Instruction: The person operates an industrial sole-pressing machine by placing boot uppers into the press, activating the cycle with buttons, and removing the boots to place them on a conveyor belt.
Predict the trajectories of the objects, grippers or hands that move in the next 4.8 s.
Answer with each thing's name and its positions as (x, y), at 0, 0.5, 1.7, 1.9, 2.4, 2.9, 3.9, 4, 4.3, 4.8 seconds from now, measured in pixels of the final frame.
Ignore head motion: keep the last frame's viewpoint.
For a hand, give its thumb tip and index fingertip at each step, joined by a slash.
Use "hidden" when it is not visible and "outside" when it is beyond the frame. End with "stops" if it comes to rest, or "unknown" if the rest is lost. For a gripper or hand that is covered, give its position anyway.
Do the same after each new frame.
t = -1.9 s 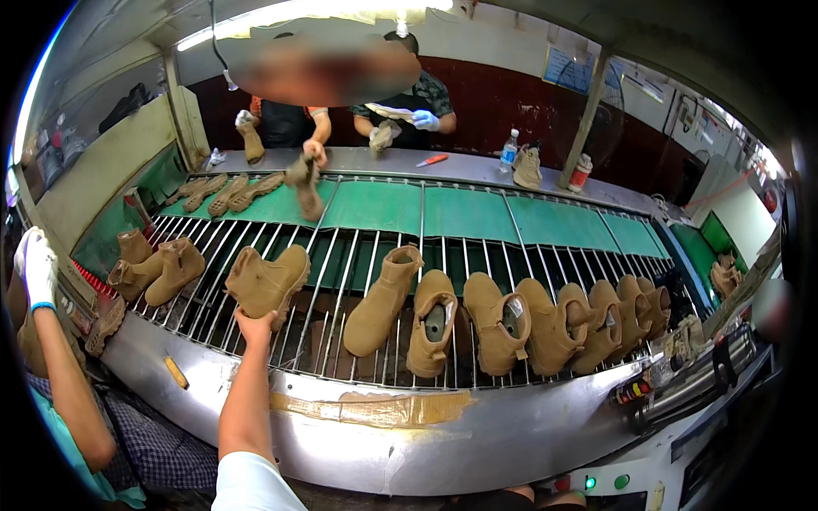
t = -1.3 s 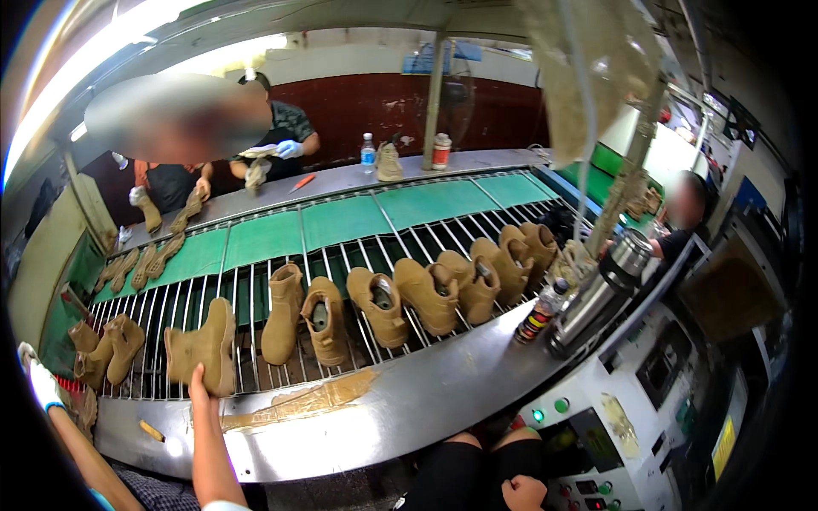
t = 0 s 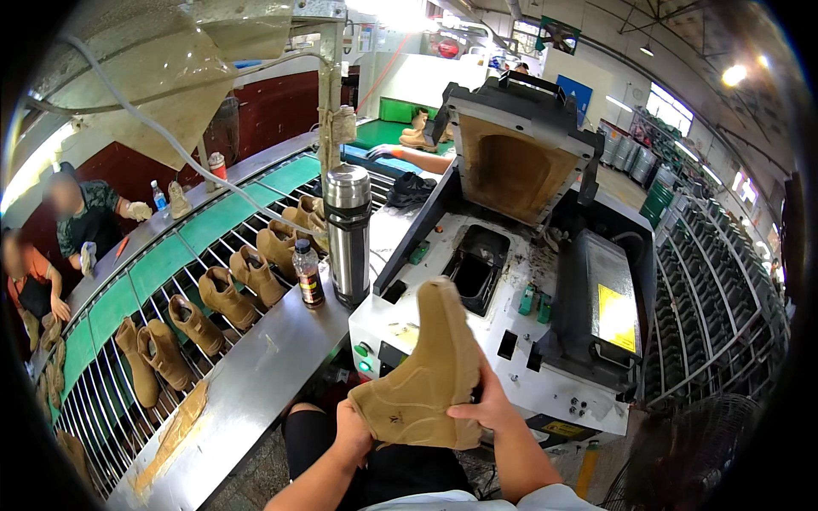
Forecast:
tan suede boot: (428, 377) (456, 310) (481, 257) (480, 257) (481, 261) (481, 261) hidden hidden hidden hidden
tan suede boot: hidden hidden hidden hidden (599, 337) (599, 337) (634, 333) (633, 344) (600, 367) (201, 419)
left hand: (384, 397)/(387, 387) (382, 388)/(379, 387) (362, 387)/(364, 386) (360, 387)/(362, 385) (368, 391)/(342, 370) (356, 386)/(354, 371) (346, 402)/(346, 397) (348, 402)/(348, 397) (393, 414)/(397, 401) (196, 466)/(198, 441)
right hand: (446, 412)/(467, 338) (469, 321)/(509, 272) (462, 279)/(485, 253) (462, 279)/(482, 254) (475, 338)/(480, 321) (577, 395)/(580, 392) (609, 368)/(648, 360) (608, 374)/(645, 369) (561, 398)/(586, 377) (354, 457)/(340, 434)

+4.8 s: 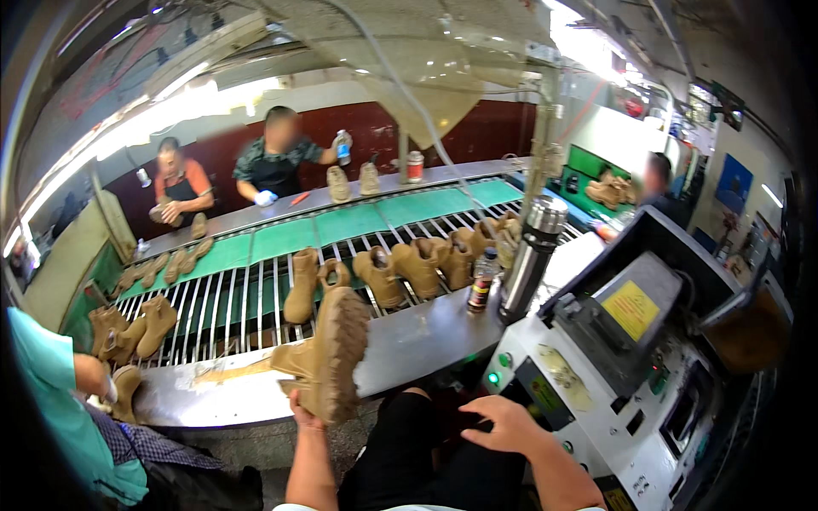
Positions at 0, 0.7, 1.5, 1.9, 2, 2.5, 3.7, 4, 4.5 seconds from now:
tan suede boot: (326, 358) (271, 354) stops
left hand: (295, 390)/(310, 373) (234, 345)/(234, 343) (237, 328)/(236, 330) (236, 326)/(234, 329) (236, 326)/(235, 329) (235, 327)/(234, 330) (296, 303)/(294, 300) (302, 324)/(305, 311) (247, 320)/(246, 321)
right hand: (469, 432)/(468, 409) (518, 374)/(519, 372) (497, 402)/(498, 397) (496, 423)/(494, 411) (497, 422)/(495, 410) (505, 399)/(501, 390) (505, 400)/(504, 394) (507, 396)/(507, 392) (520, 376)/(521, 376)

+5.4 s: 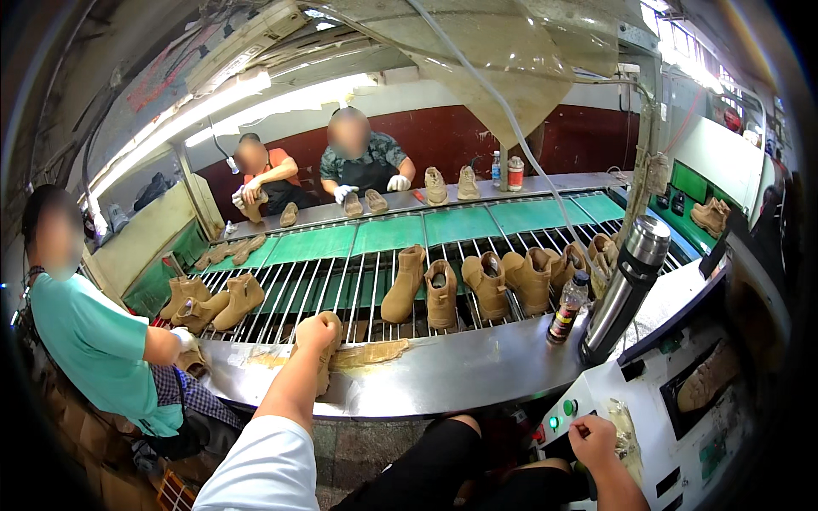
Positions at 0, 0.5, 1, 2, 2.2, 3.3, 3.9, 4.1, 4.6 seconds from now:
tan suede boot: (707, 377) (707, 377) (707, 377) (707, 377) (707, 377) (734, 375) (358, 325) (341, 290) (359, 305)
left hand: (331, 324)/(327, 325) (332, 323)/(328, 326) (328, 320)/(322, 330) (423, 258)/(421, 260) (397, 326)/(397, 331) (491, 458)/(506, 448) (326, 336)/(337, 327) (333, 297)/(332, 291) (345, 330)/(340, 307)
right hand: (574, 429)/(576, 428) (574, 430)/(576, 429) (585, 424)/(584, 424) (608, 428)/(607, 430) (625, 430)/(634, 419) unknown

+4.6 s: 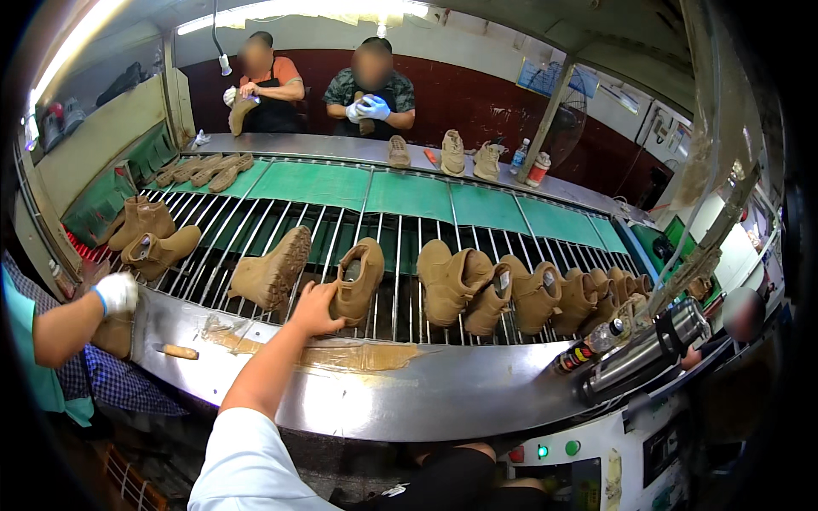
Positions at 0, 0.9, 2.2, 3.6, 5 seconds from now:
tan suede boot: (357, 281) (373, 274) stops
left hand: (341, 315)/(338, 284) (278, 286)/(267, 248) (486, 488)/(484, 491) outside (520, 479)/(521, 482)

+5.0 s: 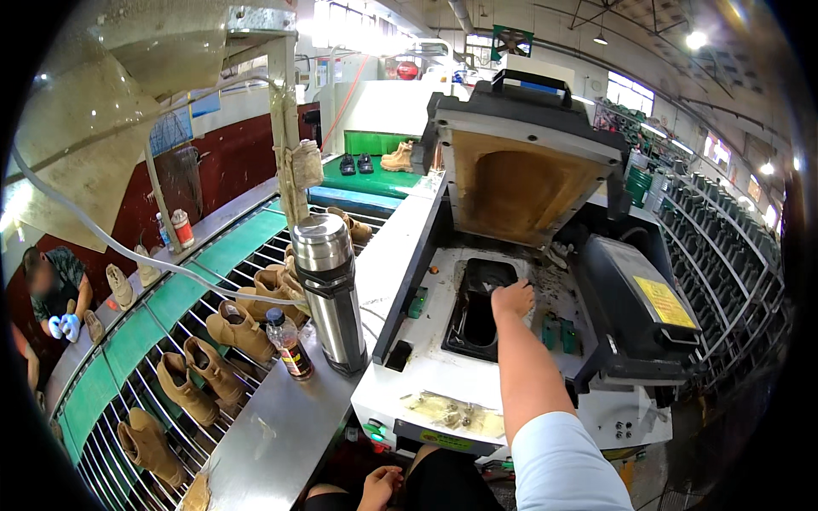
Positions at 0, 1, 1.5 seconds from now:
left hand: (394, 470)/(401, 469) (382, 477)/(385, 473) outside
right hand: (503, 289)/(519, 284) (359, 399)/(344, 383) (351, 419)/(343, 408)

